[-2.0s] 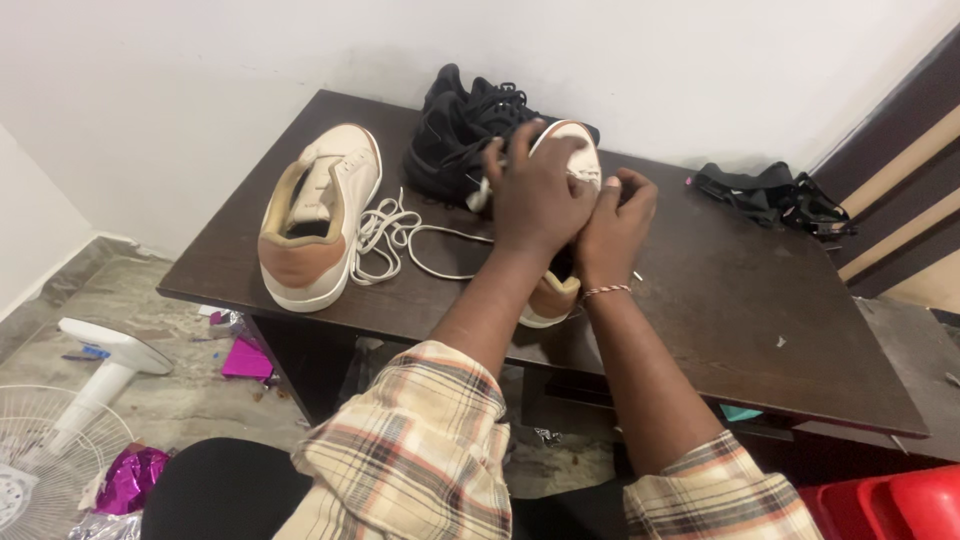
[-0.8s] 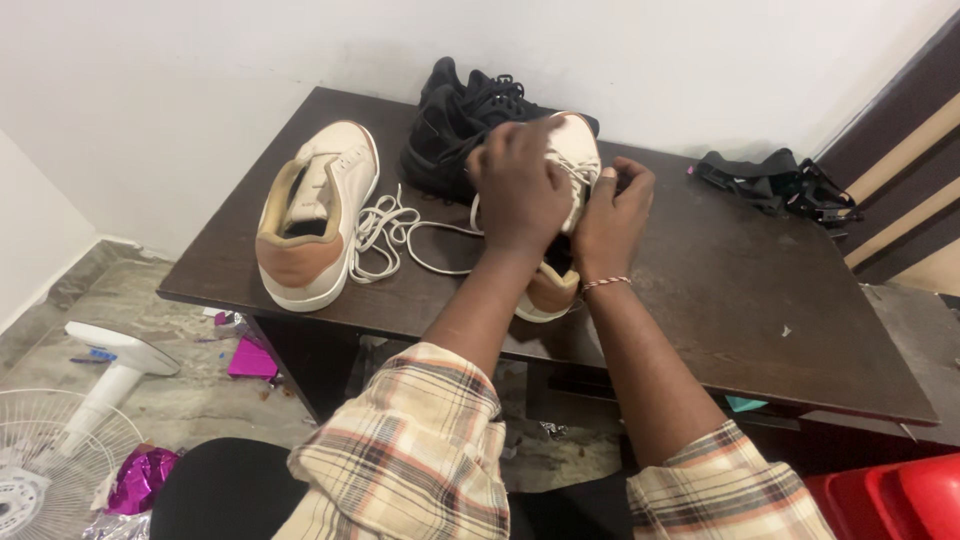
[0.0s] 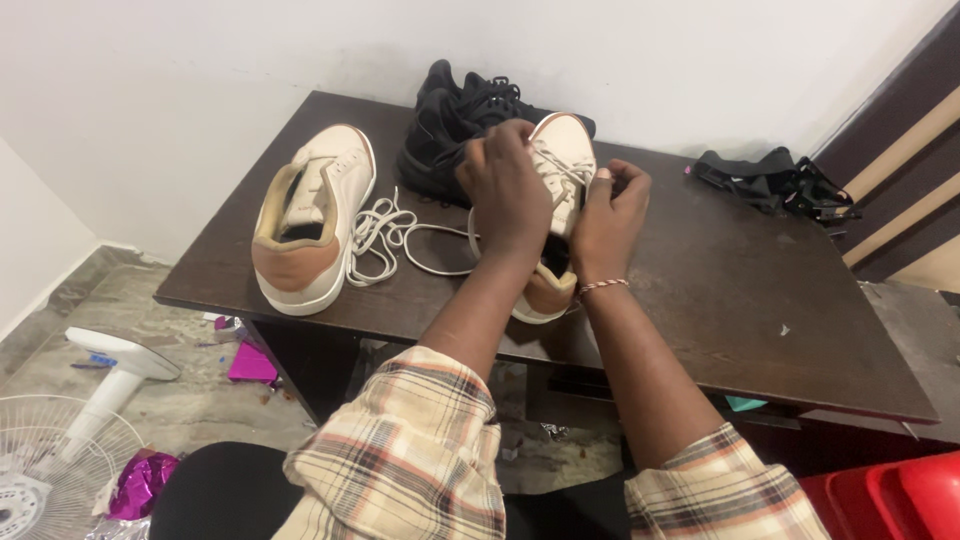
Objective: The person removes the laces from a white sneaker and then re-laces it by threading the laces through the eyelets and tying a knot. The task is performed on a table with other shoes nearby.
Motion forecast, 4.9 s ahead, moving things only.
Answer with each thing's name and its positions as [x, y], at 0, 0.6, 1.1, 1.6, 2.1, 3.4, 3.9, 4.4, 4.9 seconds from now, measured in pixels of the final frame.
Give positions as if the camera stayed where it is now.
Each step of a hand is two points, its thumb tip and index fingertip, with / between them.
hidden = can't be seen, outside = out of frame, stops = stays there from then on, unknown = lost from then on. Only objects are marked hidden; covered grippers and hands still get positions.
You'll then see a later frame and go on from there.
white shoelace: [525, 168] [555, 178] [547, 169] [520, 166] [560, 175] [578, 164] [563, 166] [567, 160] [563, 158]
left hand: [531, 153]/[530, 131] [562, 186]/[562, 155] [535, 169]/[538, 134] [500, 158]/[496, 127] [546, 163]/[538, 157] [563, 173]/[547, 170] [554, 171]/[545, 165] [551, 172]/[542, 167] [546, 163]/[539, 162]
right hand: [604, 172]/[614, 168] [605, 175]/[637, 168] [604, 178]/[641, 181] [611, 177]/[638, 174] [580, 182]/[572, 161] [605, 152]/[603, 136] [574, 167]/[564, 169] [593, 142]/[598, 147] [575, 163]/[567, 150]

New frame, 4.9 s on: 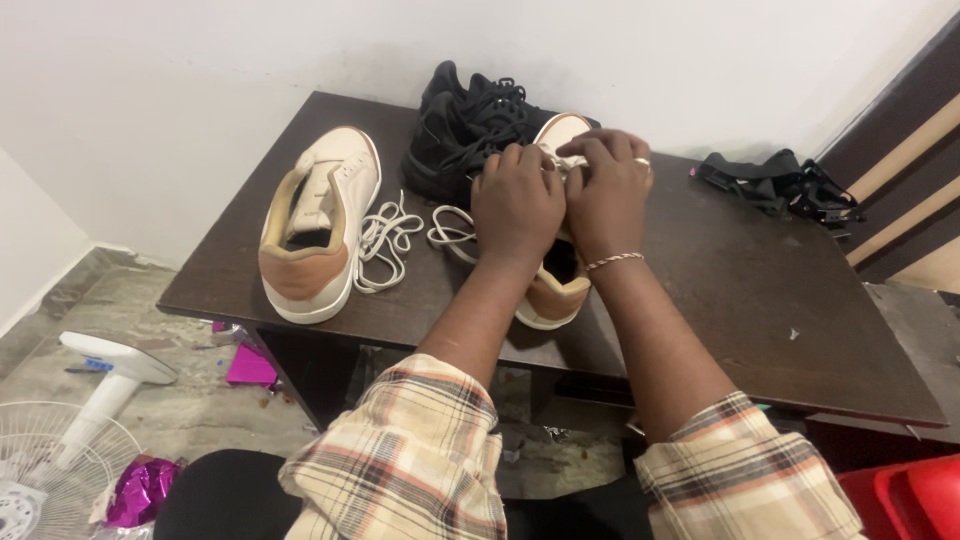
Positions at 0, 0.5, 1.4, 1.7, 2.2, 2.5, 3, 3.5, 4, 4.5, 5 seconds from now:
white shoelace: [567, 164] [575, 178] [575, 182] [578, 182] [582, 187] [580, 184] [584, 185] [580, 191] [581, 185] stops
right hand: [578, 169]/[571, 156] [573, 183]/[566, 173] [566, 190]/[564, 184] [599, 188]/[600, 187] [568, 187]/[569, 184] [577, 185]/[584, 183] [607, 188]/[609, 183] [570, 188]/[568, 183] [597, 195]/[607, 174] [591, 182]/[586, 178] [564, 189]/[564, 180]

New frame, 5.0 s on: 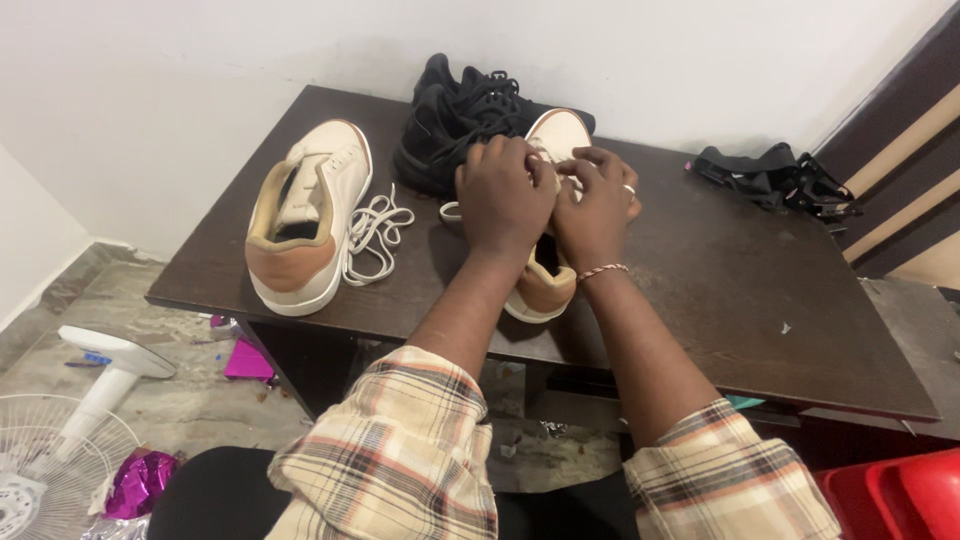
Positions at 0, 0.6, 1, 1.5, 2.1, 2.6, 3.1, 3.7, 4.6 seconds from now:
white shoelace: [569, 179] [574, 180] [572, 176] [570, 180] [572, 179] [578, 176] [577, 176] [627, 229] [588, 177]
left hand: [539, 158]/[531, 161] [573, 194]/[563, 152] [558, 190]/[547, 149] [558, 185]/[542, 137] [556, 186]/[538, 138] [558, 184]/[537, 139] [563, 185]/[545, 152] [561, 191]/[552, 168] [557, 166]/[555, 160]
right hand: [559, 183]/[559, 174] [579, 195]/[582, 179] [561, 194]/[583, 176] [552, 193]/[558, 179] [553, 192]/[560, 170] [597, 183]/[603, 178] [585, 192]/[596, 182] [709, 188]/[737, 172] [565, 171]/[606, 157]

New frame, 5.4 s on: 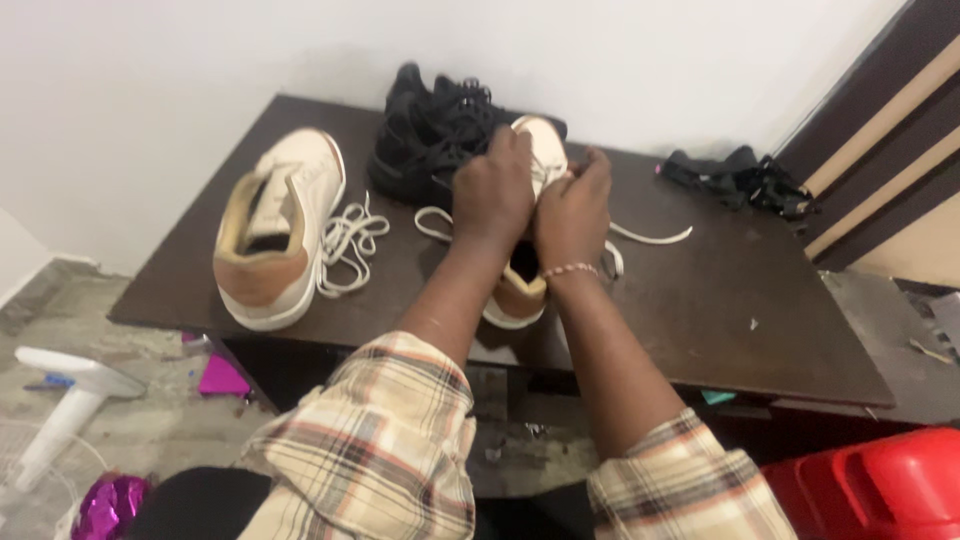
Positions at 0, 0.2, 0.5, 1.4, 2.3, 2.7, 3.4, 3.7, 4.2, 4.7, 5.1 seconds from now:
white shoelace: [546, 174] [536, 170] [551, 174] [539, 166] [547, 167] [527, 162] [545, 167] [539, 155] [558, 166] [531, 165] [547, 176]
left hand: [529, 160]/[519, 155] [504, 144]/[499, 128] [542, 174]/[539, 168] [523, 162]/[536, 129] [539, 162]/[539, 151] [513, 139]/[503, 132] [532, 155]/[524, 144] [533, 155]/[518, 129] [551, 176]/[555, 157] [526, 160]/[515, 138] [551, 180]/[553, 148]
right hand: [570, 176]/[594, 152] [567, 180]/[586, 158] [561, 181]/[576, 164] [557, 163]/[549, 146] [560, 160]/[580, 132] [542, 173]/[547, 163] [555, 173]/[564, 154] [552, 170]/[552, 163] [570, 171]/[561, 147] [543, 173]/[545, 166] [570, 168]/[564, 150]

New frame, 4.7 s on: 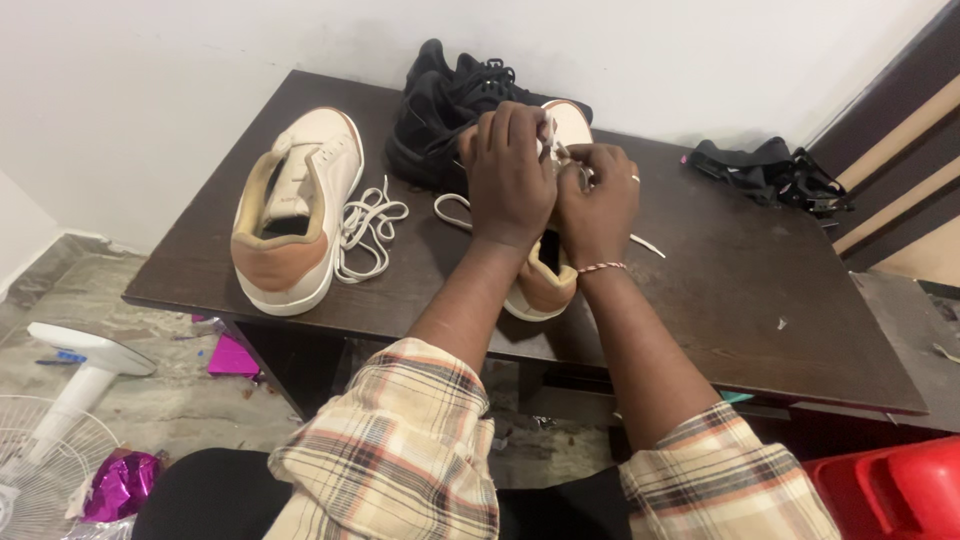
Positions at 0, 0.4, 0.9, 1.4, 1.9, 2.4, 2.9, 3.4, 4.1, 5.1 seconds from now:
white shoelace: [558, 152] [575, 163] [555, 154] [576, 172] [563, 165] [579, 171] [564, 165] [558, 165] [540, 159] [470, 168]
left hand: [555, 145]/[544, 122] [578, 168]/[582, 134] [548, 128]/[541, 115] [578, 172]/[596, 139] [563, 149]/[556, 126] [577, 163]/[579, 136] [565, 157]/[563, 142] [561, 163]/[552, 143] [532, 138]/[531, 131] [401, 87]/[404, 90]
right hand: [570, 161]/[572, 153] [599, 155]/[594, 136] [562, 160]/[579, 154] [602, 150]/[599, 143] [573, 166]/[584, 147] [599, 151]/[599, 147] [570, 156]/[599, 136] [568, 167]/[613, 150] [584, 166]/[598, 151] [574, 170]/[571, 167]

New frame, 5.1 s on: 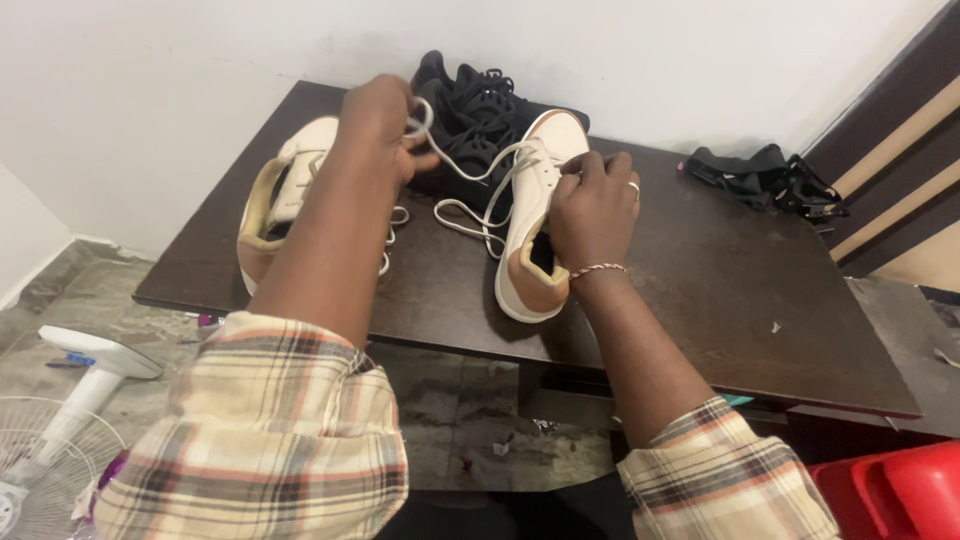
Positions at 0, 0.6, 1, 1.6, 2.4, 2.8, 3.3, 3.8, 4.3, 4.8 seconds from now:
white shoelace: [473, 175] [409, 137] [490, 204] [462, 210] stops
left hand: [406, 97]/[409, 101] [465, 148]/[435, 85] [478, 156]/[472, 159] [575, 164]/[532, 148] [555, 164]/[536, 155] [536, 159]/[534, 149] [535, 159]/[534, 151] [530, 158]/[531, 149] [550, 162]/[542, 150] [540, 157]/[543, 151]
right hand: [574, 177]/[571, 175] [569, 181]/[565, 177] [569, 181]/[565, 178] [583, 163]/[581, 173] [583, 161]/[592, 162] [555, 164]/[566, 144] [551, 158]/[554, 151] [539, 180]/[546, 155] [586, 174]/[592, 150] [552, 172]/[561, 164]

